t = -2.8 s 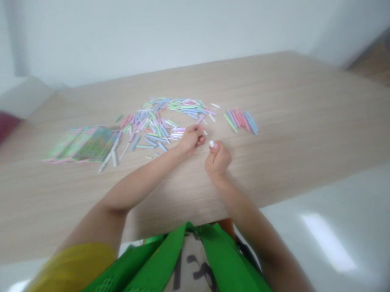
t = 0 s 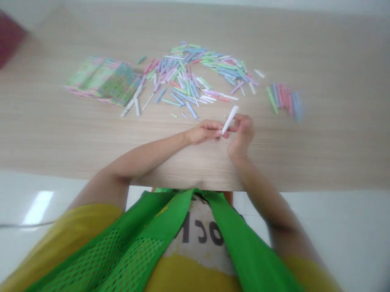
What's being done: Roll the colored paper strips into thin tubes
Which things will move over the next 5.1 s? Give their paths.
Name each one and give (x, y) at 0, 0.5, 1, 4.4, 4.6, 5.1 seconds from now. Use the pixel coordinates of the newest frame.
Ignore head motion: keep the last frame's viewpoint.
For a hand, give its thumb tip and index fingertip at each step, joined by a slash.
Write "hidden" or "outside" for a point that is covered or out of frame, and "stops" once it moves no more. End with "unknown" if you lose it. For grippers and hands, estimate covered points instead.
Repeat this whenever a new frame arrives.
white tube (pen barrel): (230, 119) (214, 111) (201, 147) (165, 102) (165, 103) (184, 119)
thin white pen refill: hidden hidden hidden (201, 106) (212, 109) (211, 114)
left hand: (223, 135)/(226, 136) (207, 127)/(214, 127) (199, 145)/(197, 149) (165, 106)/(170, 101) (166, 105)/(169, 101) (186, 123)/(190, 124)

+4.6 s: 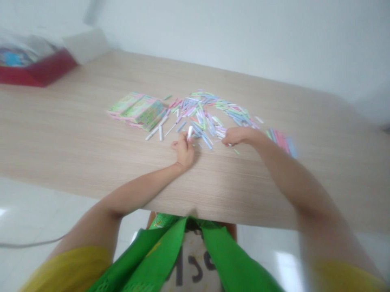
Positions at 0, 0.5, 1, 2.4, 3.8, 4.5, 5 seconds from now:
white tube (pen barrel): (190, 134) (206, 150) (216, 163) (214, 160) (215, 175) (211, 171) (214, 178)
thin white pen refill: (228, 144) (229, 148) (237, 156) (227, 157) (225, 176) (255, 166) (235, 179)
left hand: (191, 137)/(192, 133) (209, 154)/(209, 154) (219, 167)/(219, 167) (218, 166)/(215, 170) (219, 182)/(219, 178) (213, 176)/(214, 174) (217, 180)/(216, 179)
right hand: (225, 144)/(229, 147) (226, 145)/(227, 148) (234, 155)/(234, 156) (230, 152)/(228, 157) (225, 178)/(221, 175) (275, 166)/(263, 164) unknown

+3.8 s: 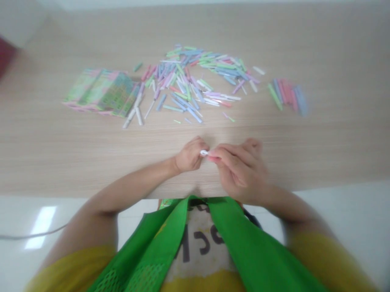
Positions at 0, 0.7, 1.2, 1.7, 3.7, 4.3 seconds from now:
white tube (pen barrel): (204, 152) (198, 149) (204, 156) (207, 165) (198, 151) (177, 127)
thin white pen refill: (210, 153) (245, 134) (226, 154) (213, 166) hidden (274, 110)
left hand: (208, 159)/(210, 155) (201, 154)/(204, 151) (207, 158)/(208, 156) (209, 165)/(210, 164) (201, 150)/(201, 149) (170, 110)/(181, 119)
right hand: (211, 155)/(205, 153) (273, 130)/(255, 130) unknown

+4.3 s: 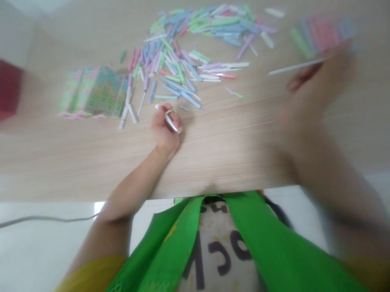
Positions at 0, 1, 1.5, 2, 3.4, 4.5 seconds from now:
white tube (pen barrel): (169, 120) (172, 126) (176, 122) hidden (232, 106) (228, 127)
thin white pen refill: (300, 66) (292, 70) (270, 78) (257, 75) (250, 67) (250, 67)
small white stick piece: hidden hidden hidden hidden (206, 120) (212, 126)
left hand: (156, 100)/(171, 109) (164, 99)/(163, 123) (169, 104)/(170, 113) unknown
right hand: (341, 49)/(324, 58) (340, 46)/(325, 57) (294, 63)/(289, 69) (263, 84)/(259, 78) (255, 86)/(246, 99) (216, 123)/(218, 124)

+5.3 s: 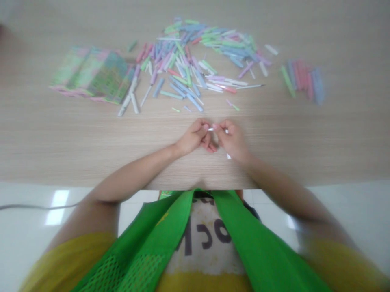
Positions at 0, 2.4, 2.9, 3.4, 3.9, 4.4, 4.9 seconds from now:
white tube (pen barrel): (228, 146) (227, 120) (217, 160) (220, 158) (221, 158) (221, 156) (222, 150)
small white stick piece: (211, 129) (206, 127) (207, 133) (204, 133) (207, 135) (209, 137) (213, 133)
left hand: (216, 122)/(210, 128) (202, 123)/(205, 129) (209, 132)/(206, 129) (200, 136)/(198, 123) (205, 137)/(201, 133) (208, 141)/(202, 137) (207, 135)/(204, 132)
right hand: (212, 123)/(219, 132) (246, 106)/(240, 117) (205, 129)/(207, 139) (208, 129)/(206, 143) (211, 123)/(210, 144) (214, 118)/(215, 142) (224, 112)/(218, 131)

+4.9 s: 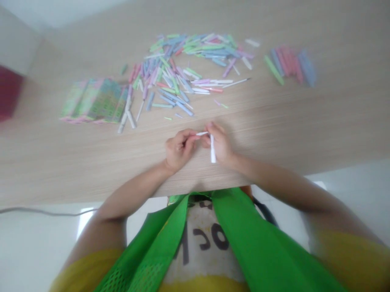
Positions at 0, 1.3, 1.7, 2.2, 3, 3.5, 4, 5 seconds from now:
white tube (pen barrel): (213, 149) (215, 154) (218, 153) (227, 142) (227, 140) (227, 143) (229, 140) (230, 143)
small white stick piece: (202, 134) (202, 134) (195, 126) (172, 115) (152, 102) hidden hidden hidden
left hand: (196, 137)/(195, 134) (199, 138)/(198, 135) (190, 126)/(190, 128) (173, 113)/(172, 119) (150, 106)/(150, 103) (146, 106)/(148, 105) (147, 109)/(149, 106) (153, 108)/(153, 108)
right hand: (207, 112)/(207, 131) (209, 113)/(203, 141) (211, 107)/(212, 136) (217, 114)/(228, 125) (216, 105)/(221, 117) (209, 111)/(220, 121) (216, 102)/(217, 112) (211, 107)/(216, 119)

